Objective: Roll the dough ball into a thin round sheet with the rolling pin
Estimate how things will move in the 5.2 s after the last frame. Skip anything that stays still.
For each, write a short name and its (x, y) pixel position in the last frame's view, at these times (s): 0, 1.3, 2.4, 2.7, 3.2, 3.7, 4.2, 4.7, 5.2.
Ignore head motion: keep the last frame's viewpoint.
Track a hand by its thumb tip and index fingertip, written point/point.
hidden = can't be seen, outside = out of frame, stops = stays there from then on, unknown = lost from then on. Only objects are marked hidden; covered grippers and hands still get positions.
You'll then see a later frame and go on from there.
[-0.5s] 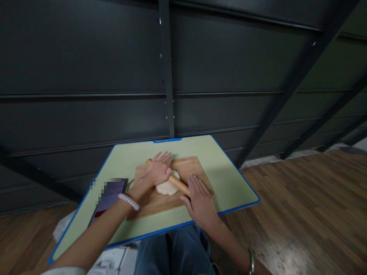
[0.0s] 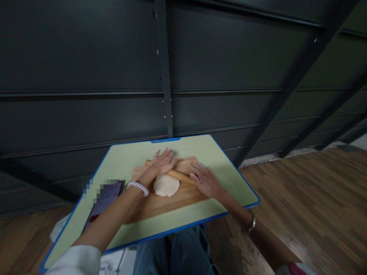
wooden rolling pin: (173, 173) (172, 191) (160, 184) (155, 180) (154, 183) (159, 192) (163, 197) (163, 186) (165, 174)
left hand: (176, 158)/(174, 152) (164, 194)/(161, 176) (149, 194)/(145, 176) (146, 189)/(140, 172) (147, 190)/(141, 173) (155, 204)/(151, 186) (159, 210)/(158, 189) (163, 181)/(161, 170) (162, 163)/(162, 157)
right hand: (192, 175)/(190, 168) (189, 202)/(190, 188) (159, 170)/(158, 167) (148, 164)/(151, 162) (150, 166)/(152, 165) (164, 186)/(162, 176) (176, 206)/(171, 191) (171, 188)/(169, 173) (168, 161)/(167, 158)

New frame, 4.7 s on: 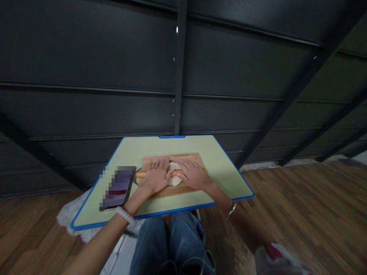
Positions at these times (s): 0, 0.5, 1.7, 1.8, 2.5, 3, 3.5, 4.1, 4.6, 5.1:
wooden rolling pin: (170, 173) (171, 165) (171, 185) (171, 184) (170, 168) (170, 163) (171, 169) (172, 177) (173, 176) (170, 174)
left hand: (171, 170)/(169, 161) (170, 155)/(169, 151) (169, 194)/(168, 177) (170, 194)/(168, 176) (171, 160)/(170, 157) (170, 152)/(167, 143) (171, 165)/(171, 158) (168, 185)/(173, 169) (168, 184)/(174, 170) (168, 181)/(173, 170)
right hand: (177, 175)/(176, 163) (175, 154)/(174, 152) (186, 191)/(179, 180) (185, 192)/(179, 180) (174, 165)/(173, 159) (176, 153)/(176, 152) (178, 165)/(177, 161) (176, 187)/(175, 172) (173, 186)/(175, 172) (169, 182)/(173, 170)

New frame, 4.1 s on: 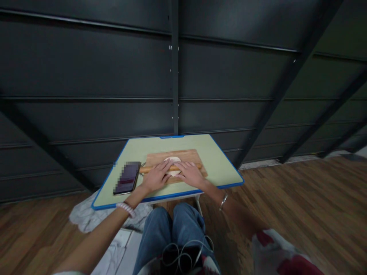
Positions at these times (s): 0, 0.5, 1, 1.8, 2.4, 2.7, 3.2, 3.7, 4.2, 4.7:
wooden rolling pin: (171, 168) (172, 167) (171, 166) (172, 165) (184, 153) (188, 154) (190, 155) stops
flattened white dough: (173, 165) (173, 165) (173, 165) (173, 165) (173, 165) (173, 165) (173, 163) (174, 162) (177, 156) (174, 162)
left hand: (169, 174)/(173, 161) (168, 174)/(173, 163) (168, 171)/(173, 163) (170, 175)/(174, 166) (173, 174)/(175, 169) (173, 173)/(175, 170) (168, 171)/(171, 166) (176, 171)/(179, 168) (172, 148)/(172, 151) (172, 157)/(166, 161)
right hand: (176, 176)/(174, 164) (172, 175)/(174, 164) (169, 172)/(172, 162) (175, 169)/(173, 164) (186, 151)/(184, 157) (189, 152)/(186, 157) (191, 152)/(187, 156) stops

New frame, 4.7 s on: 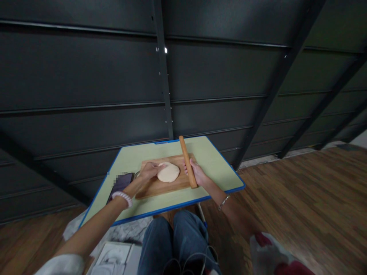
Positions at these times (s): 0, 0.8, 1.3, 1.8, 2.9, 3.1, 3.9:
wooden rolling pin: (188, 161) hidden hidden (182, 168) (169, 169) (168, 166) (171, 172)
left hand: (167, 165)/(161, 170) (167, 167)/(165, 161) (175, 173)/(167, 161) (155, 161)/(151, 154) (163, 164)/(163, 158) (162, 157)/(161, 153) (160, 164)/(163, 159)

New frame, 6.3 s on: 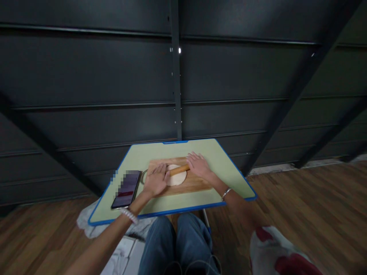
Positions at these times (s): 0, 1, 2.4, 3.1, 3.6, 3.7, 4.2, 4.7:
wooden rolling pin: (175, 171) (168, 166) (172, 174) (176, 166) (178, 163) (178, 163) (174, 170) (171, 178)
left hand: (169, 173)/(167, 166) (159, 163)/(156, 155) (164, 177)/(163, 166) (172, 158)/(171, 153) (172, 154)/(172, 149) (171, 155)/(172, 150) (167, 167)/(167, 160) (161, 186)/(164, 177)
right hand: (189, 162)/(186, 158) (167, 155)/(166, 155) (178, 179)/(179, 170) (183, 164)/(182, 158) (184, 157)/(186, 153) (184, 158)/(186, 155) (182, 174)/(183, 163) (187, 177)/(185, 174)

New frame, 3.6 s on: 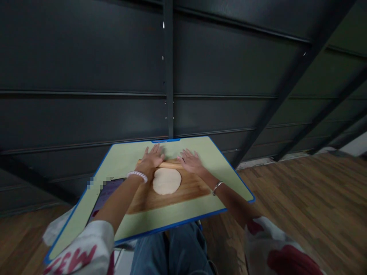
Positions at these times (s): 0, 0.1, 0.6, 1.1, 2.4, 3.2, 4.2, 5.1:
wooden rolling pin: (171, 165) (171, 165) (168, 175) (165, 186) (156, 188) (156, 190) (159, 180) (161, 170)
left hand: (163, 155)/(163, 149) (162, 156)/(164, 150) (158, 172)/(158, 162) (153, 199)/(155, 185) (152, 202)/(149, 192) (157, 206)/(153, 188) (156, 174)/(153, 165) (158, 157)/(157, 153)
right hand: (178, 158)/(180, 154) (178, 160)/(179, 156) (177, 180)/(177, 166) (183, 183)/(181, 179) (137, 178)/(136, 169) (157, 171)/(156, 167) (171, 176)/(169, 166) (174, 156)/(175, 157)

